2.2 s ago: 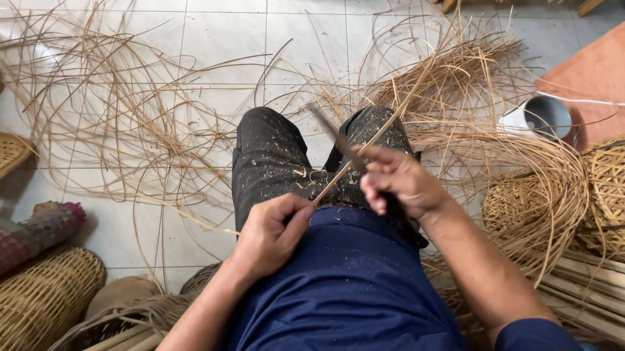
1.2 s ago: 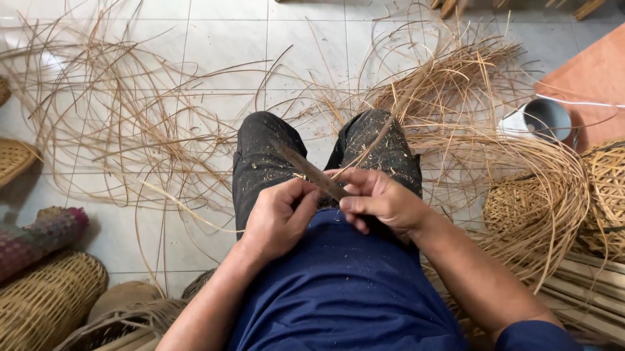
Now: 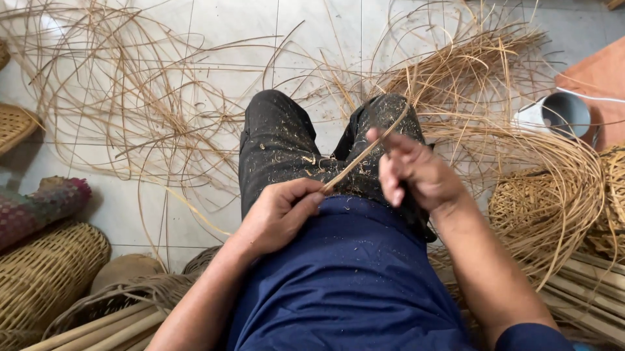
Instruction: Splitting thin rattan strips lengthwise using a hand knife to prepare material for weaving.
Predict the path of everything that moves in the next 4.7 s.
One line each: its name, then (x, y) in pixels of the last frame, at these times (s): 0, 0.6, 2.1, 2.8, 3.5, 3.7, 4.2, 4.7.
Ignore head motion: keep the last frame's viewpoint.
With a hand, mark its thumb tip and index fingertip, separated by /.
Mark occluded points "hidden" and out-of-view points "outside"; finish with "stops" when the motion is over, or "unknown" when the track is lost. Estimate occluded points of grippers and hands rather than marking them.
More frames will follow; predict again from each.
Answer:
black-handled knife: (402, 175) (354, 170) (346, 178) (386, 137) (338, 181) (335, 175) (332, 173) (359, 158)
long thin rattan strip: (330, 184) (327, 183) (329, 182) (327, 174) (334, 166) (333, 162) (330, 168) (320, 176)
left hand: (319, 199)/(330, 198) (318, 195)/(321, 195) (321, 195)/(325, 195) (313, 190)/(318, 193) (336, 183)/(337, 189) (337, 181)/(336, 192) (327, 181)/(330, 190) (312, 194)/(326, 176)
right hand: (391, 167)/(374, 129) (363, 183)/(347, 152) (358, 192)/(340, 160) (389, 150)/(373, 122) (346, 194)/(329, 159) (345, 192)/(330, 155) (342, 191)/(330, 158) (364, 168)/(355, 136)

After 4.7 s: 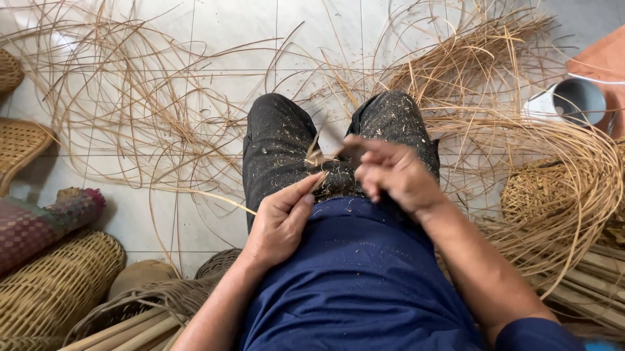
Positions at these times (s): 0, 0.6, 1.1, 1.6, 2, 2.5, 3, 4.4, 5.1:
black-handled knife: (357, 161) (585, 88) (549, 138) (501, 204) (452, 272) (362, 202) (438, 189) (398, 176) (413, 140)
long thin rattan strip: (318, 181) (291, 178) (301, 193) (287, 197) (368, 218) (205, 200) (336, 210) (286, 178) (315, 171)
left hand: (311, 200)/(325, 181) (284, 195)/(292, 178) (296, 206)/(300, 192) (312, 194)/(312, 171) (366, 219)/(373, 190) (154, 196)/(183, 200) (279, 185)/(298, 187) (349, 183)/(365, 130) (309, 188)/(316, 184)
right hand: (362, 171)/(352, 140) (623, 44)/(576, 80) unknown

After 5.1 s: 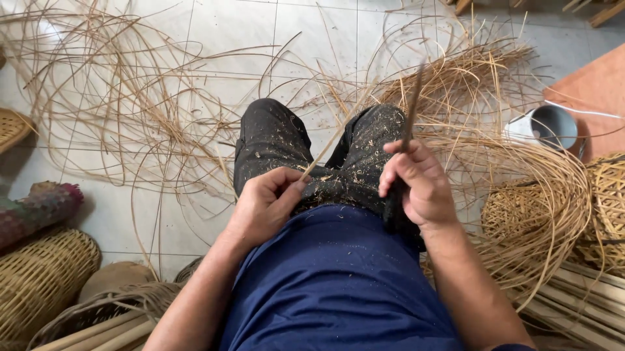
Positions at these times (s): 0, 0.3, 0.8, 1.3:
black-handled knife: (403, 148) (330, 196) (495, 142) (411, 167)
long thin rattan strip: (308, 173) (333, 182) (284, 204) (320, 192)
left hand: (301, 189)/(308, 186) (317, 204)/(320, 210) (270, 228)/(278, 222) (305, 206)/(312, 209)
right hand: (400, 158)/(387, 146) (341, 212)/(322, 182) (501, 107)/(494, 77) (403, 160)/(385, 127)

